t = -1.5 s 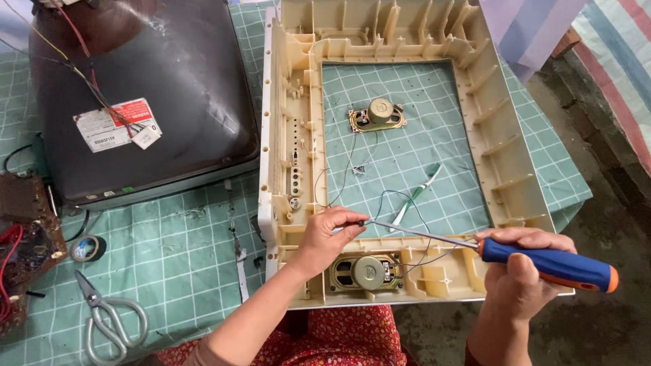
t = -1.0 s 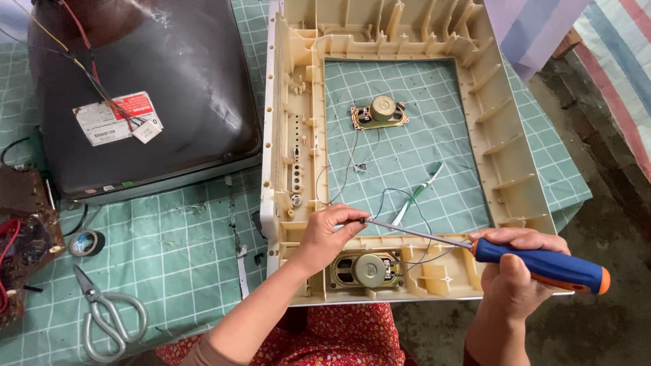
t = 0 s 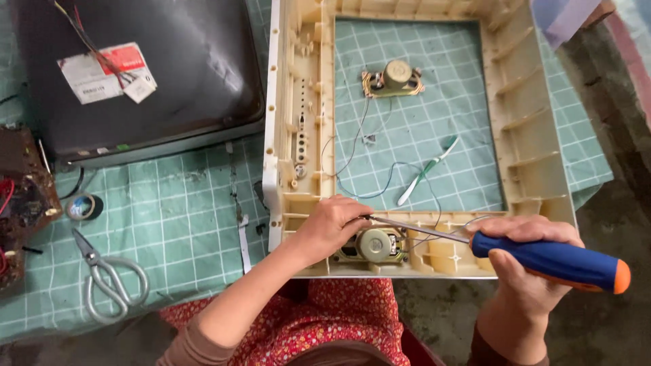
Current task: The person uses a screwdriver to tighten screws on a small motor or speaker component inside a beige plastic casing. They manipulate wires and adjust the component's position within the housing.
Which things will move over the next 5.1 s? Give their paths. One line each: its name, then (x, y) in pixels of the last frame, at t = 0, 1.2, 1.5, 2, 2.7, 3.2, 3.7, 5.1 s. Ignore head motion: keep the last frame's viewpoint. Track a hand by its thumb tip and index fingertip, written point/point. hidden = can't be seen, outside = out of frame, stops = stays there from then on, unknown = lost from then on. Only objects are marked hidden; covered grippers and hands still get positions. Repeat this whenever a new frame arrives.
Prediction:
blue and orange screwdriver: (503, 249) (391, 261) (392, 260) (393, 251) (382, 254) (379, 263) (372, 266) (369, 260)
left hand: (369, 224)/(374, 211) (338, 234)/(333, 232) (336, 237)/(331, 233) (335, 235)/(334, 231) (333, 231)/(333, 229) (336, 226)/(334, 228) (336, 225)/(334, 229) (330, 233)/(325, 226)
right hand: (494, 253)/(519, 236) (368, 262)/(376, 251) (368, 262)/(377, 250) (368, 255)/(378, 243) (358, 256)/(367, 243) (354, 264)/(361, 251) (352, 268)/(357, 255) (348, 265)/(355, 252)

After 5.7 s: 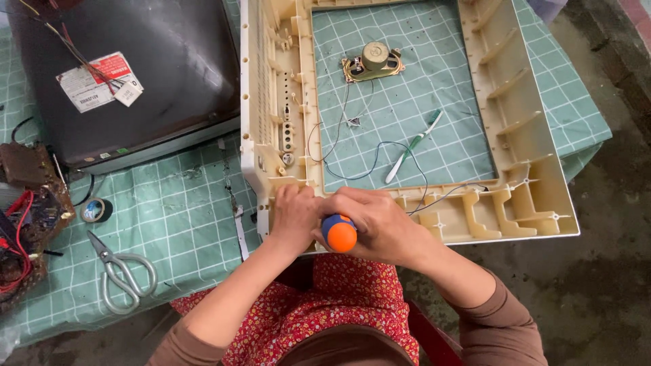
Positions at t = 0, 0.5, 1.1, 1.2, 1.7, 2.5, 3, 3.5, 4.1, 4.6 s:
blue and orange screwdriver: (335, 228) (341, 219) (344, 199) (353, 200) (378, 217) (378, 209) (368, 208) (363, 206) (353, 207) (351, 206)
right hand: (317, 239)/(318, 219) (320, 228)/(324, 212) (331, 209)/(334, 175) (338, 210)/(345, 179) (361, 226)/(365, 202) (359, 212)/(364, 195) (352, 210)/(354, 194) (346, 209)/(349, 195) (339, 211)/(350, 184) (339, 208)/(352, 177)

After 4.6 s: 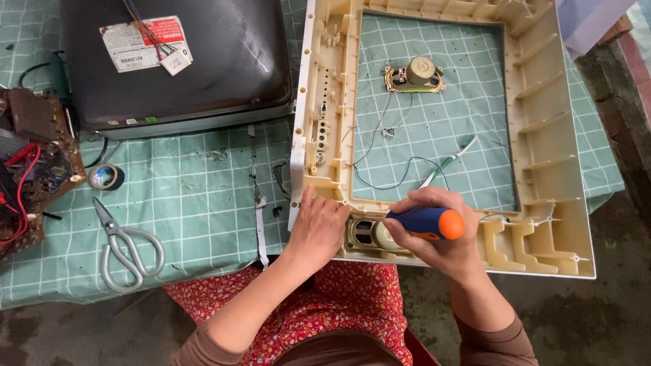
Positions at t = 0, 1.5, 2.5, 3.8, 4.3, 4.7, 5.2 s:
blue and orange screwdriver: (405, 220) (382, 201) (380, 206) (374, 213) stops
left hand: (340, 220)/(346, 218) (365, 222)/(368, 202) (376, 216)/(377, 225) (375, 218)/(377, 217) (375, 220)/(378, 222) (374, 220)/(377, 224) (373, 219)/(376, 215)
right hand: (389, 220)/(414, 192) (368, 211)/(376, 174) (359, 214)/(379, 188) (366, 233)/(365, 198) (355, 235)/(358, 194) (350, 227)/(365, 193) (359, 228)/(370, 193)

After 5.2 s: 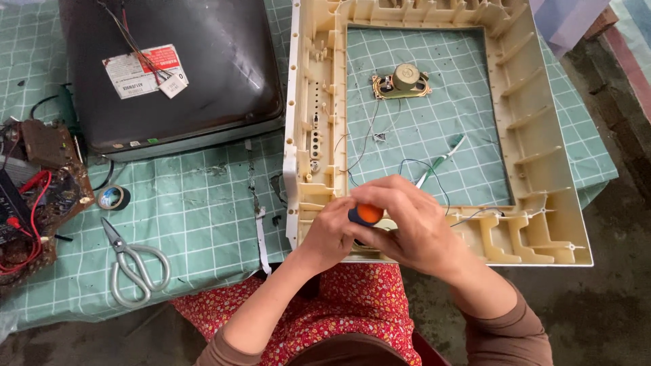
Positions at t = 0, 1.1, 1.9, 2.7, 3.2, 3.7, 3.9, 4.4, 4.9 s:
blue and orange screwdriver: (362, 215) (382, 223) (391, 218) (391, 218) (382, 206) (383, 204) (377, 206) (384, 206) (392, 213)
left hand: (365, 220)/(369, 217) (347, 234)/(343, 210) (329, 251)/(335, 239) stops
right hand: (346, 226)/(351, 192) (366, 232)/(389, 207) (402, 249)/(426, 224) (403, 245)/(431, 225) (422, 241)/(411, 230) (401, 237)/(418, 214) (407, 239)/(406, 229) (398, 241)/(411, 214) (402, 231)/(435, 203)

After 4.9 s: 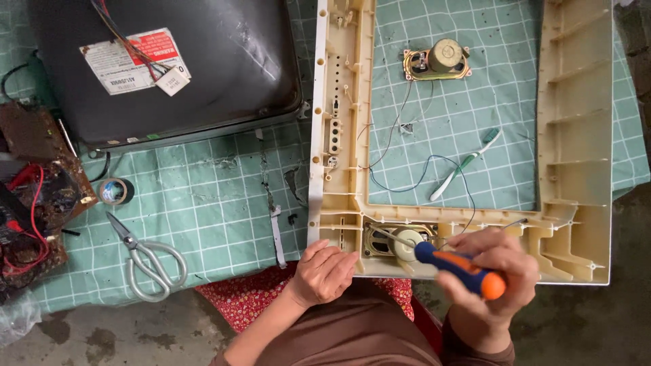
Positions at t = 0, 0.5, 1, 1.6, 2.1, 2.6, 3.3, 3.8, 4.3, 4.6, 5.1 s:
right hand: (441, 277)/(482, 257) (460, 298)/(463, 291) (444, 304)/(462, 284) (428, 292)/(467, 267) (462, 307)/(469, 300) (443, 291)/(463, 274) (449, 291)/(469, 270) (423, 280)/(453, 258) (432, 280)/(456, 261) (451, 281)/(464, 259) (435, 269)/(457, 250)

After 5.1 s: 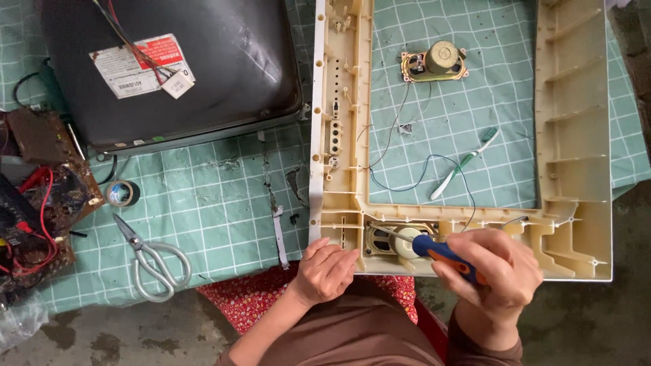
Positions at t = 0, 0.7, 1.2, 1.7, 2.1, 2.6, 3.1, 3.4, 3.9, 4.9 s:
blue and orange screwdriver: (427, 248) (431, 242) (416, 263) (418, 256) (419, 264) (414, 256) (415, 263) (414, 259) (411, 264) (405, 250)
left hand: (349, 263)/(356, 251) (350, 262)/(357, 249) (352, 262)/(358, 250) (353, 261)/(358, 249) (422, 280)/(407, 246) (407, 264)/(415, 237) (417, 272)/(408, 246) (423, 282)/(416, 242) (411, 278)/(412, 242) (426, 264)/(413, 234)
right hand: (434, 262)/(455, 243) (447, 256)/(477, 241) (437, 306)/(434, 307) (429, 306)/(439, 267) (423, 311)/(423, 254) (434, 290)/(425, 264) (430, 296)/(416, 261) (423, 290)/(429, 258) (434, 293)/(419, 272) (423, 280)/(421, 258)

